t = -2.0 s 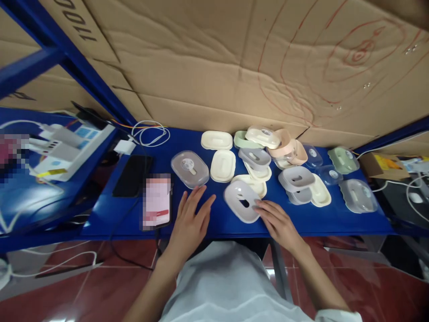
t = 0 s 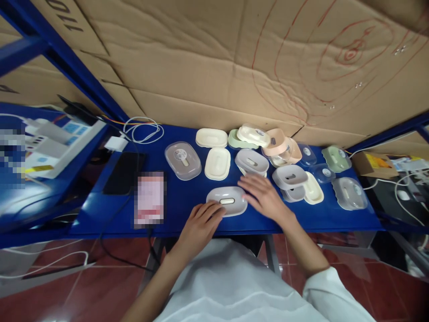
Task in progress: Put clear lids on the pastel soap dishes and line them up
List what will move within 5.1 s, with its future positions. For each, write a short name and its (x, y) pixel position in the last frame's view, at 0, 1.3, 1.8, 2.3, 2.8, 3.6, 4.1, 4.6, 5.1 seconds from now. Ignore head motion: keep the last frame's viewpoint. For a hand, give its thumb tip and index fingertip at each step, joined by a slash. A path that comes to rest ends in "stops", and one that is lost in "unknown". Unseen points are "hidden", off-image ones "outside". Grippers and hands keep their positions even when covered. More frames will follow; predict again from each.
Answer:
grey slotted soap dish insert: (227, 201) (224, 200) (225, 201) (204, 199) (192, 191) stops
clear lid with sticker: (257, 133) (243, 162) (226, 200) (205, 197) (193, 190) stops
grey slotted soap dish insert: (251, 162) (251, 162) (251, 162) (251, 162) (245, 182) (233, 208) (229, 208) (233, 205) (234, 216)
cream soap dish base: (248, 176) (248, 176) (248, 176) (246, 183) (239, 205) hidden hidden hidden hidden
clear lid with sticker: hidden hidden hidden hidden (241, 159) (241, 159) (242, 168) (235, 205) (235, 213)
left hand: (218, 218)/(227, 211) (214, 218)/(217, 206) (214, 218)/(217, 208) (198, 217)/(199, 210) (224, 220)/(233, 211) (221, 224)/(230, 218) (224, 223)/(229, 217) (222, 223)/(224, 208) (226, 227)/(229, 216)
right hand: (241, 195)/(234, 182) (248, 177)/(246, 164) (238, 219)/(232, 207) (248, 200)/(245, 185) (252, 203)/(248, 190) (244, 229)/(236, 221) (243, 180)/(244, 167) (246, 224)/(239, 209) (244, 229)/(236, 219)

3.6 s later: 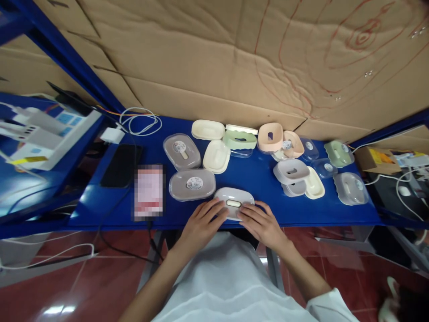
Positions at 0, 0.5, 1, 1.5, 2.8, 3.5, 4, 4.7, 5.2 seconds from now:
grey slotted soap dish insert: (234, 202) (231, 202) (234, 200) (235, 209) (169, 128) stops
clear lid with sticker: (241, 153) (243, 162) (235, 199) (236, 207) (168, 124) stops
green slotted soap dish insert: (239, 140) (239, 140) (239, 140) (239, 140) (239, 140) (237, 182) (228, 213) (245, 181) (245, 189)
cream soap dish base: (217, 156) (217, 156) (217, 156) (217, 156) (217, 156) (217, 156) (217, 158) (239, 195) (242, 203)
left hand: (221, 218)/(231, 212) (224, 217)/(230, 211) (222, 217)/(225, 202) (226, 221)/(229, 210) (161, 136)/(159, 124) (221, 219)/(231, 208) (218, 233)/(230, 223) (227, 201)/(239, 193) (231, 207)/(236, 193)
right hand: (244, 223)/(237, 215) (243, 174)/(245, 161) (246, 219)/(240, 204) (245, 223)/(237, 213) (246, 211)/(241, 200) (245, 191)/(239, 185) (236, 170)/(221, 163) (258, 188)/(252, 174) (253, 200)/(248, 192)

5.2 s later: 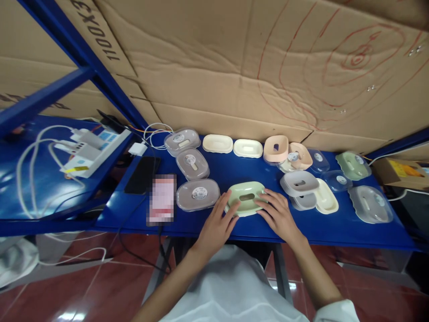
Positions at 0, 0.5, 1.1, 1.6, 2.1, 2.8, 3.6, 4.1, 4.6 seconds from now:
green slotted soap dish insert: (246, 198) (242, 204) (233, 219) (232, 216) (234, 216) (233, 217) (235, 217) (235, 217) (237, 213)
clear lid with sticker: (293, 157) (293, 157) (293, 157) (293, 157) (293, 157) (262, 174) (237, 215) (236, 215) (239, 211)
peach slotted soap dish insert: (276, 148) (276, 148) (276, 148) (269, 148) (257, 183) stops
cream soap dish base: (248, 148) (248, 148) (247, 149) (239, 158) stops
left hand: (236, 217)/(241, 203) (232, 222)/(237, 211) (224, 236)/(226, 225) (223, 231)/(225, 221) (222, 231)/(224, 224) (221, 232)/(223, 223) (223, 232)/(225, 212) (225, 233)/(225, 213) (220, 233)/(218, 216)
right hand: (258, 211)/(254, 202) (253, 221)/(246, 213) (237, 162)/(237, 151) (267, 166)/(264, 159) (276, 186)/(272, 174) (269, 196)/(267, 182) (252, 236)/(237, 233) (249, 236)/(240, 223) (247, 230)/(243, 212)

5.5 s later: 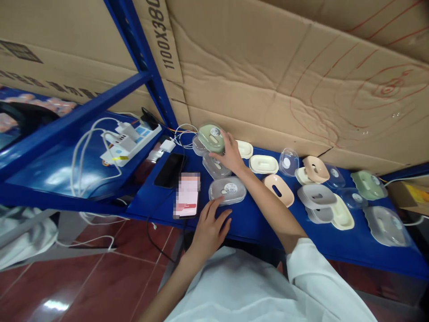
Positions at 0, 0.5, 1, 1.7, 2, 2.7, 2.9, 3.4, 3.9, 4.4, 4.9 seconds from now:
peach slotted soap dish insert: (279, 190) (273, 197) (250, 219) (255, 221) (254, 222) (266, 210) (261, 209) (268, 205) (264, 210) (264, 211) (268, 210)
cream soap dish base: (263, 164) (263, 164) (263, 164) (263, 164) (263, 164) (271, 186) (273, 193) (279, 216) hidden hidden hidden
clear lid with sticker: (288, 161) (288, 161) (286, 169) (274, 188) (282, 170) (291, 172) (291, 172) (291, 172) (290, 171) (291, 173) (273, 216)
left hand: (227, 217)/(231, 210) (252, 233)/(262, 222) (245, 234)/(254, 228) (248, 237)/(256, 230) (248, 237)/(257, 232) (260, 225)/(267, 222) (255, 225)/(262, 221) (263, 217)/(269, 212) (255, 225)/(264, 216) (255, 226)/(264, 215) (254, 222)/(268, 208)
right hand: (210, 152)/(220, 130) (274, 219)/(268, 203) (282, 177)/(281, 172) (282, 196)/(278, 182) (282, 178)/(274, 165) (277, 216)/(273, 200) (275, 223)/(270, 211) (274, 223)/(271, 208) (286, 191)/(286, 182) (305, 183)/(301, 181) (292, 215)/(286, 198)

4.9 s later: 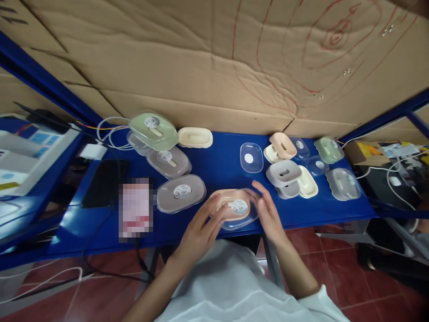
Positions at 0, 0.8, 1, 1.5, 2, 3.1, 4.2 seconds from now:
peach slotted soap dish insert: (230, 205) (228, 206) (227, 206) (233, 178) (230, 145) stops
clear lid with sticker: (237, 209) (230, 205) (228, 205) (233, 177) (231, 141) stops
cream soap dish base: (195, 137) (195, 137) (195, 137) (195, 137) (194, 137) (227, 200) (228, 213)
clear lid with sticker: (251, 157) (251, 157) (251, 157) (251, 157) (251, 157) (258, 164) (248, 174)
grey slotted soap dish insert: (284, 173) (284, 173) (284, 173) (284, 173) (284, 173) (284, 173) (251, 200)
left hand: (219, 219)/(228, 203) (218, 224)/(222, 212) (218, 223)/(220, 212) (214, 221)/(219, 206) (213, 222)/(221, 211) (217, 223)/(227, 215) (222, 227)/(225, 210)
right hand: (256, 203)/(251, 186) (236, 225)/(227, 215) (238, 221)/(225, 215) (236, 200)/(227, 186) (206, 150)/(201, 142) (255, 178)/(253, 176) (253, 214)/(242, 203)

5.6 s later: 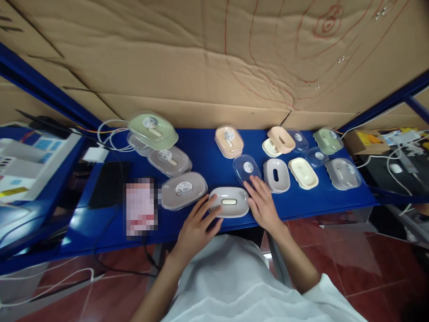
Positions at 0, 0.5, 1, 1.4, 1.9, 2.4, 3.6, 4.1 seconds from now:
clear lid with sticker: (247, 169) (249, 172) (228, 200) (216, 164) (198, 141) stops
grey slotted soap dish insert: (229, 202) (229, 202) (227, 202) (215, 167) (199, 145) stops
grey slotted soap dish insert: (276, 175) (276, 175) (276, 175) (276, 175) (264, 179) (231, 194) (238, 190) (238, 193)
cream soap dish base: (303, 173) (303, 173) (303, 173) (303, 173) (303, 173) (268, 181) (239, 203) hidden
left hand: (219, 218)/(223, 209) (218, 217)/(221, 203) (215, 215)/(214, 194) (214, 214)/(216, 201) (221, 217)/(229, 203) (227, 213)/(232, 202) (228, 206)/(235, 197) (227, 212)/(234, 199)
right hand: (246, 201)/(241, 185) (251, 189)/(253, 174) (240, 218)/(226, 208) (223, 186)/(218, 166) (267, 197)/(264, 181) (273, 200)/(269, 187) (253, 191)/(248, 176) (287, 170)/(294, 157)

